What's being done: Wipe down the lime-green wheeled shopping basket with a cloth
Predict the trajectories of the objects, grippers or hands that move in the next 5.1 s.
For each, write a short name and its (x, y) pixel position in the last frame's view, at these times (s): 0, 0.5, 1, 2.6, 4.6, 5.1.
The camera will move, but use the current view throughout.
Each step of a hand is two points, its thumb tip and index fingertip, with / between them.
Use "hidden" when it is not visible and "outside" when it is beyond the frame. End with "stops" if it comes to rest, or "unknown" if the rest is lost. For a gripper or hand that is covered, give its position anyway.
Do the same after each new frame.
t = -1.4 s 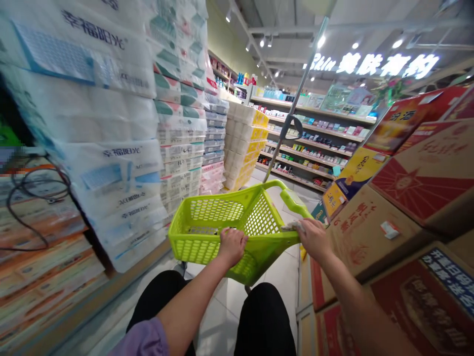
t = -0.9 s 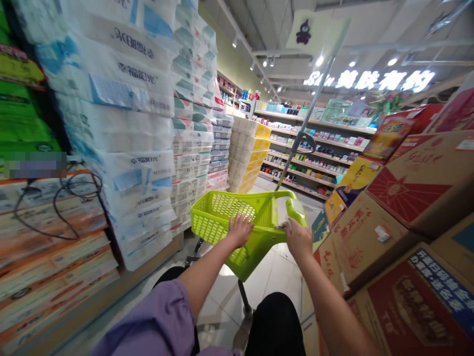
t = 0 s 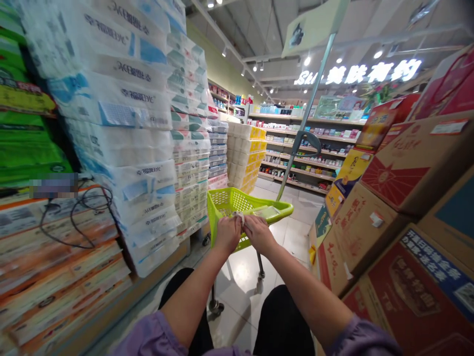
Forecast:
lime-green wheeled shopping basket: (241, 210) (239, 224) (233, 227) (232, 231) (237, 226) (237, 226)
small patterned white cloth: (239, 219) hidden hidden hidden hidden (186, 308)
smartphone with cable attached: (53, 185) (53, 185) (53, 185) (53, 185) (56, 211) (160, 227)
left hand: (239, 218)/(240, 225) (219, 223)/(223, 232) (237, 225)/(236, 211) (220, 227)/(224, 220) (81, 231)/outside (172, 259)/(105, 240)
right hand: (246, 224)/(241, 217) (260, 215)/(257, 215) unknown

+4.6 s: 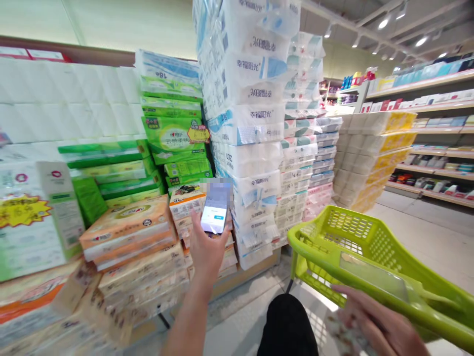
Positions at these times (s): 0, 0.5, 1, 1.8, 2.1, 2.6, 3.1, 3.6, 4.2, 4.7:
small patterned white cloth: hidden outside outside outside outside outside (304, 343) (308, 344) outside outside
smartphone with cable attached: (216, 209) (329, 292) (316, 288) (258, 257) (262, 256) (266, 258) (270, 258) (269, 257) (266, 257) (265, 256)
left hand: (225, 225)/(192, 209) (318, 314)/(268, 276) (269, 304)/(254, 253) (239, 284)/(241, 256) (241, 284)/(242, 255) (245, 286)/(245, 257) (246, 288)/(246, 259) (244, 288)/(244, 258) stops

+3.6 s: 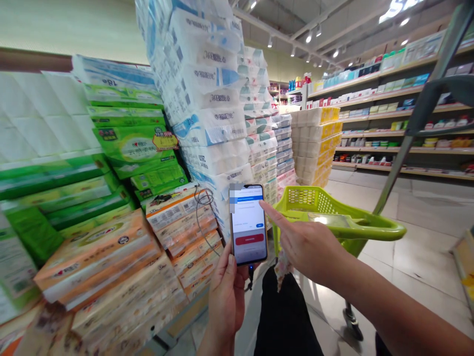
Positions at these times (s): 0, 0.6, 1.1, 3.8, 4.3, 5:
small patterned white cloth: (282, 269) (286, 290) (292, 294) hidden (349, 213) (370, 221)
smartphone with cable attached: (248, 223) (245, 224) (245, 224) (182, 195) stops
left hand: (234, 253)/(231, 235) (234, 253)/(230, 235) (232, 252)/(228, 236) (205, 202)/(204, 198) (315, 214)/(310, 212) (309, 213)/(307, 210)
right hand: (284, 237)/(262, 203) (284, 257)/(260, 226) (290, 258)/(266, 231) unknown

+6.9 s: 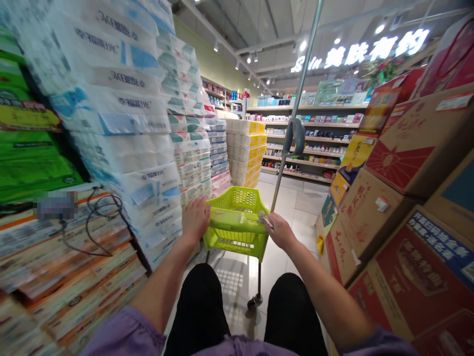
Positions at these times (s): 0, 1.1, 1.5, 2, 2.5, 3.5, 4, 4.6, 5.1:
lime-green wheeled shopping basket: (236, 222) (252, 221) (250, 221) (252, 226) (253, 223) (260, 220) stops
small patterned white cloth: (264, 220) (257, 220) (242, 226) (231, 235) (225, 236) (257, 226) (271, 233) (245, 238) (246, 252)
left hand: (213, 208)/(213, 203) (256, 234)/(255, 218) (237, 228)/(240, 223) (227, 236)/(233, 230) (220, 236)/(231, 229) (254, 220)/(258, 224) (268, 228)/(268, 228) (243, 235)/(244, 232) (237, 251)/(241, 250)
right hand: (264, 222)/(264, 226) (257, 219)/(257, 199) (247, 221)/(246, 217) (253, 229)/(248, 222) (268, 228)/(260, 221) (286, 234)/(289, 245) (293, 229)/(293, 229) (291, 212)/(286, 205) (269, 233)/(266, 230)

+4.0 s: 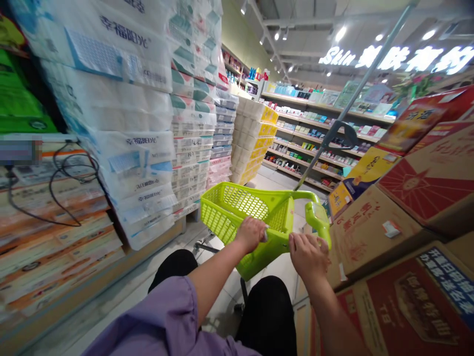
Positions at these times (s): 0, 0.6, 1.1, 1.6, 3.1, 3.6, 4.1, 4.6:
lime-green wheeled shopping basket: (256, 222) (251, 215) (253, 218) (251, 218) (239, 250) (240, 243) (243, 241) (238, 244)
small patterned white cloth: (264, 233) (235, 232) (233, 248) (244, 252) (221, 227) (209, 270) (247, 263) (261, 262)
left hand: (262, 228)/(262, 227) (233, 229)/(235, 225) (225, 245)/(228, 244) (235, 250)/(240, 246) (214, 226)/(218, 224) (202, 265)/(207, 260) (240, 268)/(245, 251) (209, 248)/(208, 229)
right hand: (292, 236)/(291, 235) (291, 215)/(286, 207) (262, 232)/(259, 228) (246, 254)/(245, 254) (237, 307)/(243, 312) (234, 291)/(239, 296) (240, 277)/(240, 252) (265, 271)/(257, 264)

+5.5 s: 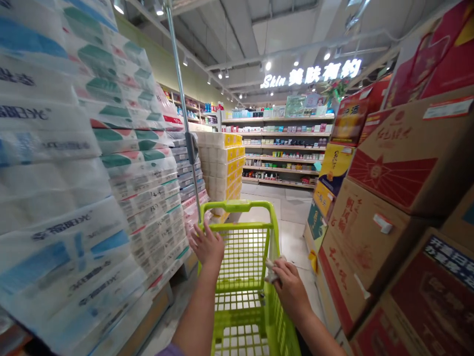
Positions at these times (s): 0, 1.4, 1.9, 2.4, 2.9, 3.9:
lime-green wheeled shopping basket: (243, 287) (238, 276) (238, 282) stops
small patterned white cloth: (272, 271) (247, 219) (234, 221) (262, 214) (239, 219) (239, 220)
left hand: (216, 237)/(205, 226) (219, 245)/(214, 232) stops
right hand: (278, 279)/(268, 272) (246, 226)/(245, 219) (243, 226)/(239, 219) (262, 220)/(259, 213) (242, 225)/(240, 218) (240, 227)/(238, 220)

